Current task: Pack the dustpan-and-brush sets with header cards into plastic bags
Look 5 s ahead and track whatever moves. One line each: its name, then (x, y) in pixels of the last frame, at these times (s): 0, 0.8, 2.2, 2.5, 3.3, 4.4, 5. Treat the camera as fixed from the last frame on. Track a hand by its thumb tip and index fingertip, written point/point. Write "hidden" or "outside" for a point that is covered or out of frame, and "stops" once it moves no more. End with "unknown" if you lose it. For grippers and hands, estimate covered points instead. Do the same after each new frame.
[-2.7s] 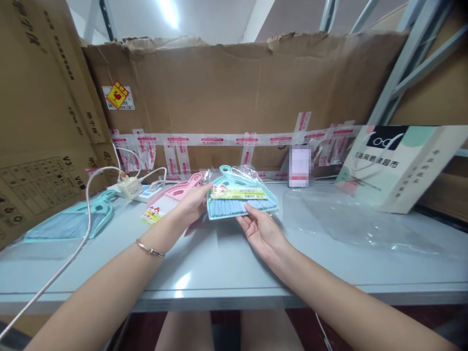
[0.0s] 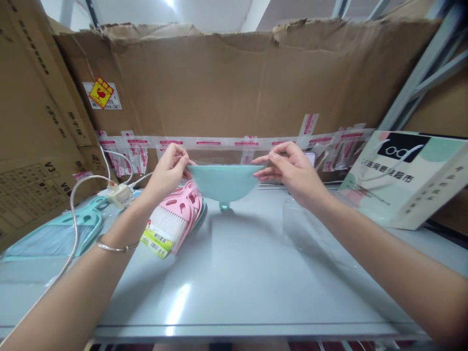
teal dustpan-and-brush set with header card: (225, 183) (227, 233) (230, 233) (232, 221) (238, 199) stops
clear plastic bag: (225, 181) (228, 241) (229, 240) (231, 227) (238, 203) (257, 203) (257, 203)
pink dustpan-and-brush set: (174, 214) (174, 214) (174, 214) (174, 214) (174, 214) (174, 214) (156, 235)
yellow-green header card: (156, 241) (156, 241) (156, 241) (156, 241) (156, 241) (142, 262) (156, 244)
left hand: (188, 158)/(185, 160) (199, 257)/(197, 264) (194, 242)/(202, 229) (199, 223)/(206, 215) (216, 205)/(217, 203) (132, 255)/(130, 255) (151, 235)/(146, 217)
right hand: (268, 153)/(275, 158) (264, 268)/(258, 249) (262, 242)/(257, 234) (264, 226)/(258, 221) (263, 205)/(260, 207) (272, 192)/(274, 198) (269, 195)/(270, 201)

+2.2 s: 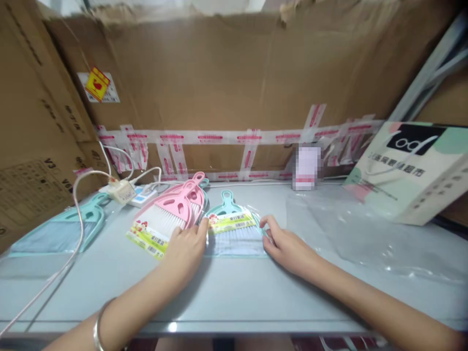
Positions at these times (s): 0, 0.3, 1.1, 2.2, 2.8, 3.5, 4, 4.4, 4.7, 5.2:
teal dustpan-and-brush set with header card: (234, 228) (236, 216) (241, 194) stops
clear plastic bag: (234, 236) (236, 222) (242, 198) (264, 198) stops
pink dustpan-and-brush set: (165, 214) (165, 214) (165, 214) (165, 214) (159, 230) (193, 213) (220, 206) (216, 201) (213, 197) (199, 181)
yellow-green header card: (148, 240) (148, 240) (148, 240) (146, 257) (159, 239) (193, 218) (219, 208) (215, 207) (212, 203) (198, 186)
clear plastic bag: hidden hidden hidden hidden hidden hidden hidden (347, 224) (338, 224) (315, 213)
left hand: (197, 237)/(205, 224) (202, 218)/(209, 210) (218, 200)/(220, 198) (135, 250)/(134, 249) (154, 230)/(148, 212) (187, 211)/(191, 192) (213, 203)/(212, 192) (214, 201)/(214, 196) (211, 196)/(210, 189) (191, 183)/(196, 177)
right hand: (266, 237)/(261, 229) (268, 221)/(262, 215) (267, 200)/(263, 201) (277, 187)/(278, 193) (273, 190)/(274, 196) (208, 222)/(214, 195) (232, 200)/(231, 191) (264, 185)/(261, 180) (325, 215)/(323, 205) (294, 187)/(288, 200)

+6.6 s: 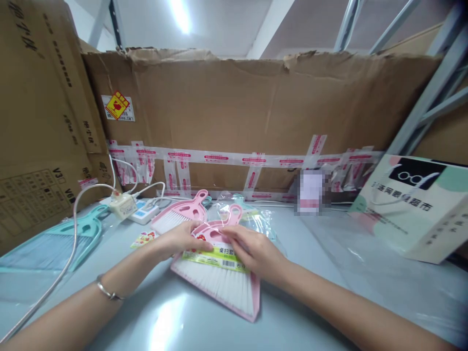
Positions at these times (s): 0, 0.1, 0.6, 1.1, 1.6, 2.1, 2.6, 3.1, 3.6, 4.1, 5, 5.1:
pink dustpan-and-brush set: (221, 265) (222, 269) (227, 243) (223, 236) (225, 225) (227, 227) (243, 213) (244, 218) (240, 221) (237, 221) (243, 216) (243, 217)
yellow-green header card: (215, 256) (215, 257) (228, 240) (222, 234) (225, 227) (228, 225) (244, 210) (244, 214) (242, 221) (240, 222) (245, 222) (246, 222)
clear plastic bag: (243, 222) (243, 224) (249, 223) (243, 213) (233, 204) (232, 228) (242, 214) (245, 220) (240, 227) (238, 228) (245, 225) (245, 226)
left hand: (216, 248)/(214, 234) (218, 248)/(210, 232) (220, 230)/(212, 217) (220, 234)/(211, 224) (219, 228)/(207, 219) (222, 227)/(214, 218) (194, 223)/(193, 187) (212, 235)/(222, 224) (214, 234)/(221, 231) (213, 229)/(206, 231) (227, 238)/(233, 232) (239, 254)/(242, 238)
right hand: (231, 240)/(218, 234) (229, 245)/(215, 239) (232, 229)/(226, 219) (241, 239)/(240, 212) (243, 222)/(242, 214) (230, 244)/(230, 228) (264, 214)/(248, 211) (269, 206)/(256, 211) (273, 261)/(263, 230) (259, 229)/(272, 240) (266, 225)/(265, 214) (272, 222)/(271, 215)

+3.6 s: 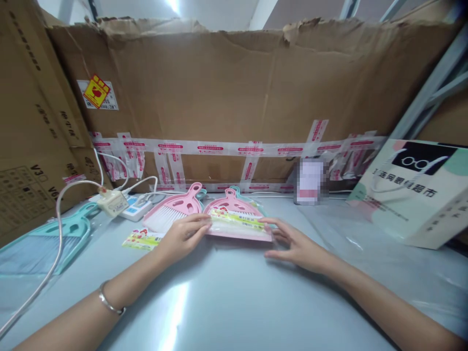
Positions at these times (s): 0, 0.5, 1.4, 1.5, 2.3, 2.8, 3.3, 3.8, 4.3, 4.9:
pink dustpan-and-brush set: (174, 209) (174, 209) (174, 209) (174, 209) (174, 209) (174, 209) (174, 209) (174, 209) (177, 219) (175, 222)
yellow-green header card: (143, 241) (143, 241) (143, 241) (143, 241) (143, 241) (143, 241) (138, 250) (134, 243) (173, 226) (164, 234)
clear plastic bag: hidden hidden hidden (341, 239) (349, 243) (258, 211) (251, 251) (250, 248) (243, 247) (246, 243)
left hand: (209, 231)/(216, 227) (208, 225)/(200, 228) (223, 233)/(230, 226) (236, 249)/(239, 232) (217, 221)/(222, 209) (158, 192)/(161, 199) (147, 250)/(152, 236) (151, 235)/(150, 236) (179, 220)/(171, 195) (178, 222)/(181, 208)
right hand: (271, 256)/(261, 223) (257, 224)/(270, 233) (264, 218)/(262, 207) (271, 215)/(269, 207) (335, 216)/(333, 210) (261, 217)/(256, 209) (252, 236)/(244, 237) (252, 232)/(245, 229) (246, 230)/(247, 228) (249, 227)/(251, 224)

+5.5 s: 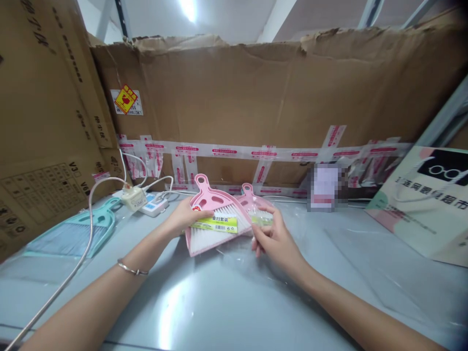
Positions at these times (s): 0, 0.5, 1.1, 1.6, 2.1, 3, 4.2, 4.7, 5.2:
pink dustpan-and-brush set: (214, 218) (198, 215) (209, 263) (216, 240) (222, 218) (251, 206) (238, 222) (236, 214) (229, 219)
yellow-green header card: (214, 223) (196, 227) (205, 265) (215, 248) (218, 219) (248, 207) (236, 220) (232, 212) (229, 219)
clear plastic bag: (265, 242) (268, 231) (254, 191) (244, 197) (232, 187) (234, 198) (227, 212) (232, 205) (225, 206)
left hand: (218, 213)/(212, 205) (199, 215)/(196, 193) (210, 250)/(217, 226) (217, 236)/(196, 184) (217, 213)/(213, 210) (227, 225)/(236, 233) (227, 230)/(230, 227) (220, 222)/(225, 219) (219, 218)/(224, 221)
right hand: (251, 224)/(256, 213) (256, 220)/(259, 208) (242, 207)/(236, 209) (235, 215)/(229, 219) (276, 207)/(280, 198) (256, 215)/(259, 209) (244, 222)/(241, 221) (274, 217)/(253, 198) (255, 211)/(252, 214)

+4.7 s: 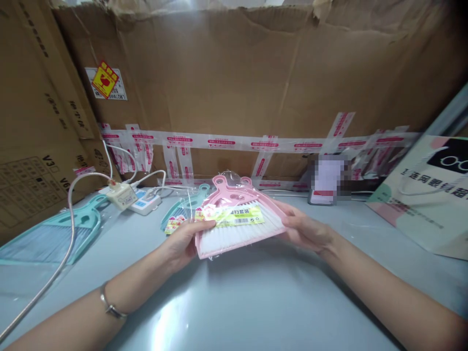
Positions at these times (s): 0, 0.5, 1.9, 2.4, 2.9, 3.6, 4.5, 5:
pink dustpan-and-brush set: (235, 216) (228, 223) (225, 227) (222, 220) (225, 206) (233, 199) (224, 206) (226, 208)
yellow-green header card: (231, 215) (229, 224) (221, 226) (220, 220) (225, 202) (233, 198) (224, 195) (226, 195)
clear plastic bag: (230, 205) (223, 205) (226, 218) (224, 213) (227, 204) (233, 199) (226, 209) (227, 212)
left hand: (217, 222)/(222, 219) (216, 218)/(221, 221) (207, 213)/(214, 216) (202, 206)/(212, 209) (202, 201)/(211, 196) (202, 206)/(206, 202) (196, 206)/(190, 218) (201, 219)/(196, 226)
right hand: (279, 217)/(253, 195) (256, 210)/(252, 212) (260, 208)/(255, 204) (263, 214)/(258, 214) (261, 207)/(256, 200) (277, 195)/(277, 188) (257, 210)/(266, 216) (253, 208)/(263, 214)

